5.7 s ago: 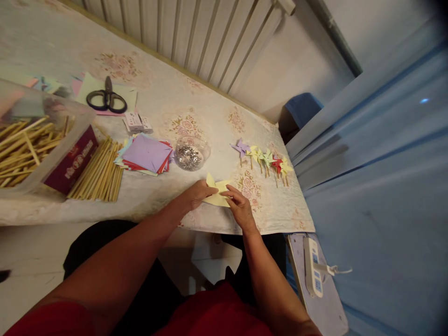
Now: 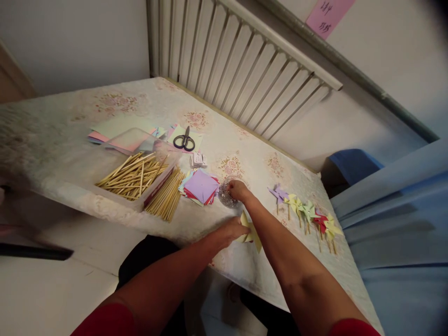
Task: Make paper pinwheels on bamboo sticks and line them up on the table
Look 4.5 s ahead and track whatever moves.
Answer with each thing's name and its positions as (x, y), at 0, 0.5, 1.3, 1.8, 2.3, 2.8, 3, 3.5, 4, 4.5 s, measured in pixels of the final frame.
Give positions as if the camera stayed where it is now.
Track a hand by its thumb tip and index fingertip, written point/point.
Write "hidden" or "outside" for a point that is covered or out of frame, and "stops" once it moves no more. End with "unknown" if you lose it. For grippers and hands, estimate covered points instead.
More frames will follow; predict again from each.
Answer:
yellow paper pinwheel: (250, 230) (251, 230) (246, 232) (240, 244) (241, 243) (241, 244) stops
small metal thumbtack: hidden (229, 185) (258, 196) hidden hidden hidden hidden hidden hidden hidden
left hand: (252, 235)/(255, 231) (251, 234)/(255, 231) (246, 237)/(250, 237) (243, 247)/(246, 244) (244, 247)/(244, 241) stops
right hand: (231, 192)/(226, 193) (227, 188)/(229, 187) (260, 196)/(260, 193) (269, 258)/(264, 258) (272, 260)/(266, 260) (271, 258)/(267, 260) (270, 258)/(265, 258) (269, 257)/(264, 256) (267, 256)/(262, 254) (271, 254)/(266, 252)

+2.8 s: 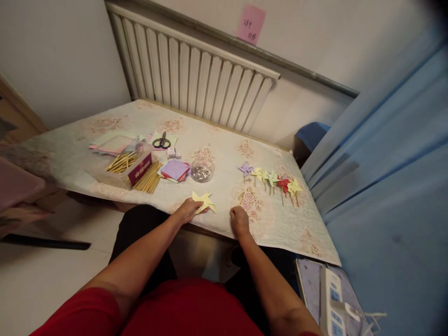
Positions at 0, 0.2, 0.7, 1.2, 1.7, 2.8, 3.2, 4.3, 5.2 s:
yellow paper pinwheel: (204, 202) (204, 203) (204, 202) (204, 202) (205, 202) (209, 202) (211, 204) (210, 206) (210, 209)
left hand: (206, 204)/(207, 200) (205, 204)/(206, 200) (206, 204)/(207, 201) (207, 204)/(207, 201) (207, 203)/(207, 200) (211, 204)/(211, 201) (214, 205)/(214, 202) (215, 208)/(216, 203) (217, 208)/(218, 203)

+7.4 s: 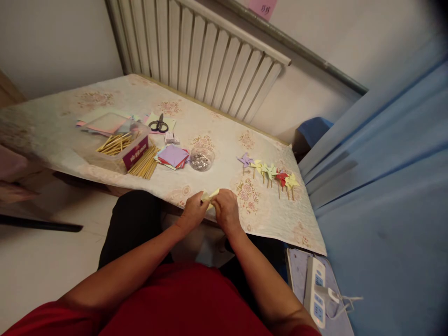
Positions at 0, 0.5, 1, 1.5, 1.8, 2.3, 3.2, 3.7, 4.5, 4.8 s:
yellow paper pinwheel: (210, 197) (210, 197) (209, 197) (211, 202) (213, 203) (213, 205) (210, 207) (200, 205) (137, 204) (140, 204)
left hand: (208, 199)/(207, 202) (208, 198)/(207, 201) (208, 200)/(209, 199) (214, 202)/(212, 199) (214, 203)/(213, 199) (213, 205)/(211, 203) (213, 208)/(212, 205) (204, 206)/(202, 201) (137, 206)/(135, 205) (139, 209)/(135, 205)
right hand: (213, 201)/(211, 205) (214, 198)/(213, 202) (211, 200)/(218, 194) (212, 204)/(212, 197) (213, 204)/(214, 200) (213, 205)/(214, 203) (213, 207)/(213, 206) (204, 207)/(203, 202) (152, 177)/(149, 174) (146, 177)/(140, 171)

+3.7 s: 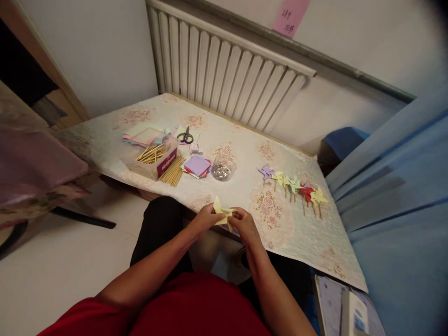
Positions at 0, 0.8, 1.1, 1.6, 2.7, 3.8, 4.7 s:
yellow paper pinwheel: (223, 215) (167, 209) (169, 210) (171, 210) (172, 209) (171, 209) hidden
left hand: (227, 216)/(225, 211) (168, 211)/(166, 210) (169, 213)/(166, 210) (169, 215)/(169, 209) stops
right hand: (228, 218)/(227, 213) (180, 184)/(177, 181) (174, 183)/(169, 178) (172, 180)/(169, 178) (173, 175)/(168, 171) (175, 176)/(172, 174) (175, 178)/(174, 178)

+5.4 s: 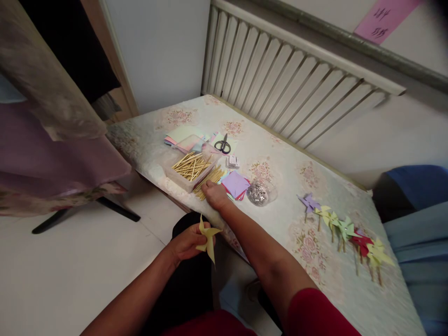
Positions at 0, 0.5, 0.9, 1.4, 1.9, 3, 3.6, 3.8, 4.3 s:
yellow paper pinwheel: (209, 237) (208, 237) (208, 236) (210, 236) (213, 242) (204, 248) (205, 244) (205, 244) (212, 242)
bamboo stick: hidden hidden (210, 181) (257, 208) (263, 218) (256, 230) (258, 231) stops
left hand: (207, 242)/(207, 236) (207, 242)/(208, 236) (207, 243)/(207, 235) (209, 239)/(212, 233) (211, 248)/(216, 238) (201, 254)/(201, 244) (202, 249)/(204, 240) (204, 249)/(205, 240) (212, 248)/(215, 238)
right hand: (207, 190)/(204, 189) (205, 191)/(204, 190) (206, 188)/(205, 188) (251, 202)/(247, 201) (263, 220)/(258, 211) (189, 209)/(189, 208) (214, 192)/(210, 192) (239, 201)/(235, 200) (257, 230)/(254, 230)

